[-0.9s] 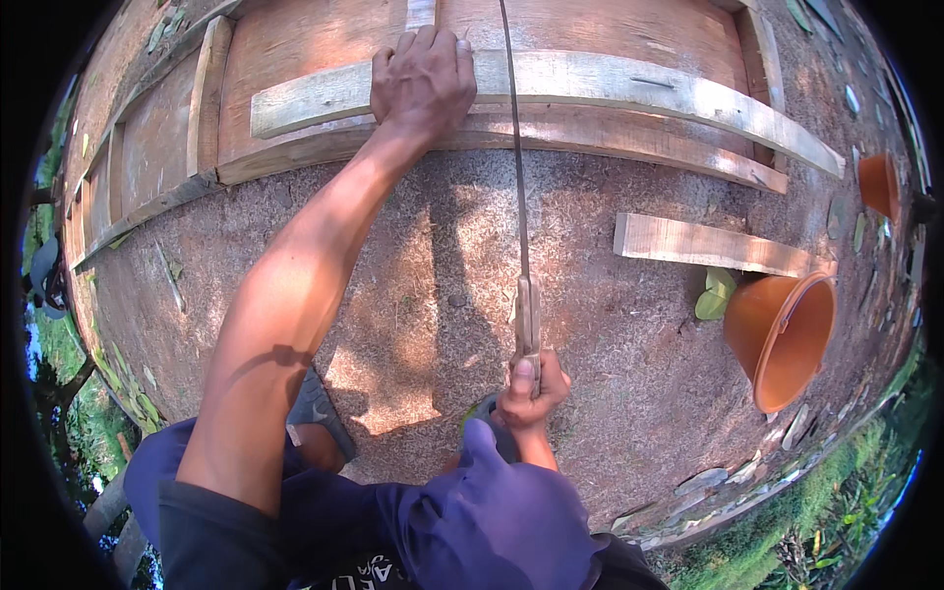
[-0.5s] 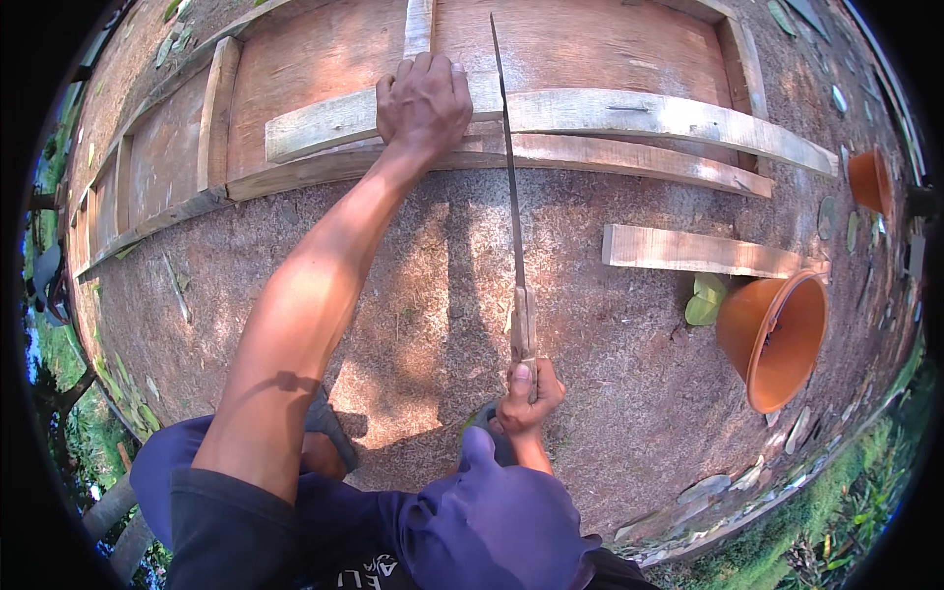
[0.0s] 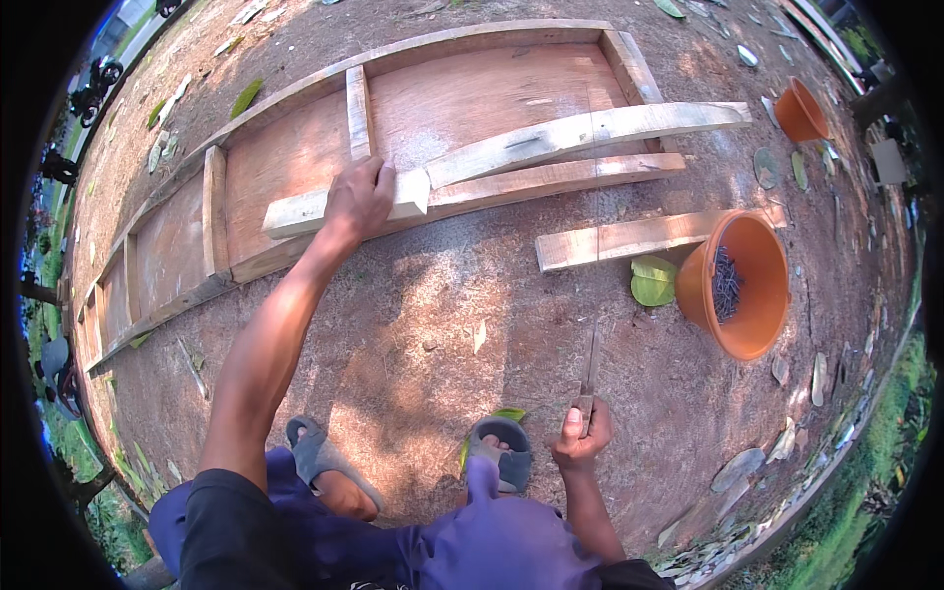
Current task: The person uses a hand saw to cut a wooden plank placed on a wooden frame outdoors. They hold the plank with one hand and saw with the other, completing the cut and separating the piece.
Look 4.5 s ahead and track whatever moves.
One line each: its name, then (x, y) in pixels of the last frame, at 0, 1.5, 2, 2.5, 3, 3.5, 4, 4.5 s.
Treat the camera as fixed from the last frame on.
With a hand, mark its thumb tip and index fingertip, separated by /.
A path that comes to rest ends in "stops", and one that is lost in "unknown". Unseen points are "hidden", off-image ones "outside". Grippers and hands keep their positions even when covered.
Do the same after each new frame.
hand saw: (592, 366) (624, 365) stops
short wooden block with a protruding nail: (344, 206) (457, 399) (457, 399) (457, 399) (457, 399) (457, 399) (457, 399) (472, 381)
long pale wooden plank: (590, 130) (616, 138) (565, 166) (424, 264) (440, 264) (432, 243) stops
left hand: (386, 161)/(385, 181) (482, 174)/(467, 138) (401, 231)/(401, 190) (255, 353)/(250, 336) (270, 344)/(251, 313) (285, 344)/(283, 334) (360, 444)/(345, 416) (347, 440)/(335, 414)
right hand: (573, 409)/(576, 406) (573, 463)/(594, 450) (559, 423)/(583, 405) (552, 388)/(580, 367) (504, 399)/(522, 373) (473, 414)/(491, 376) (451, 423)/(464, 374) (467, 401)/(472, 367)

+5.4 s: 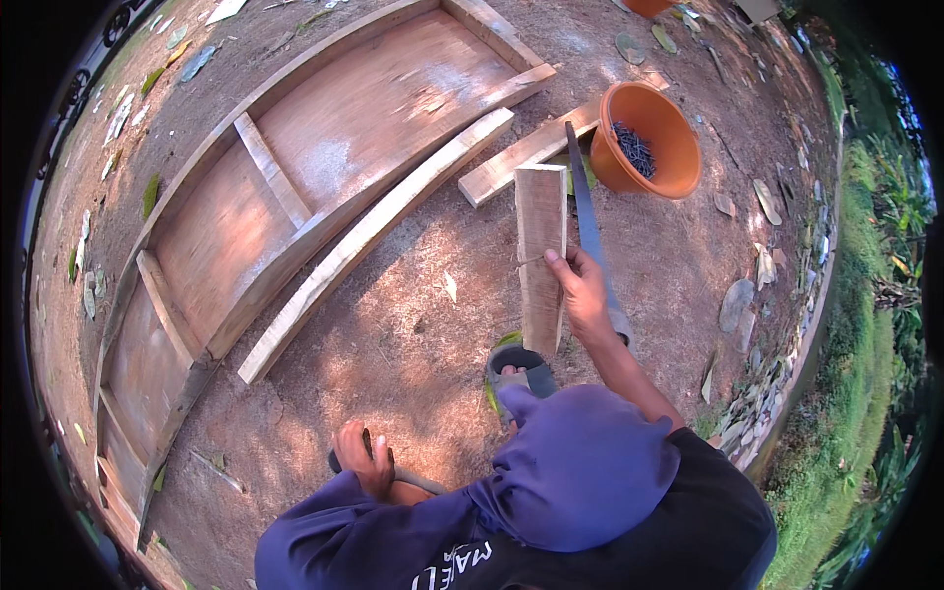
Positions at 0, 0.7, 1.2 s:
short wooden block with a protruding nail: (541, 258) (405, 293) (238, 458)
left hand: (379, 444)/(362, 426) (439, 385)/(382, 332) (297, 501)/(258, 496)
right hand: (551, 252)/(548, 254) (421, 319)/(421, 314) (455, 341)/(455, 342)

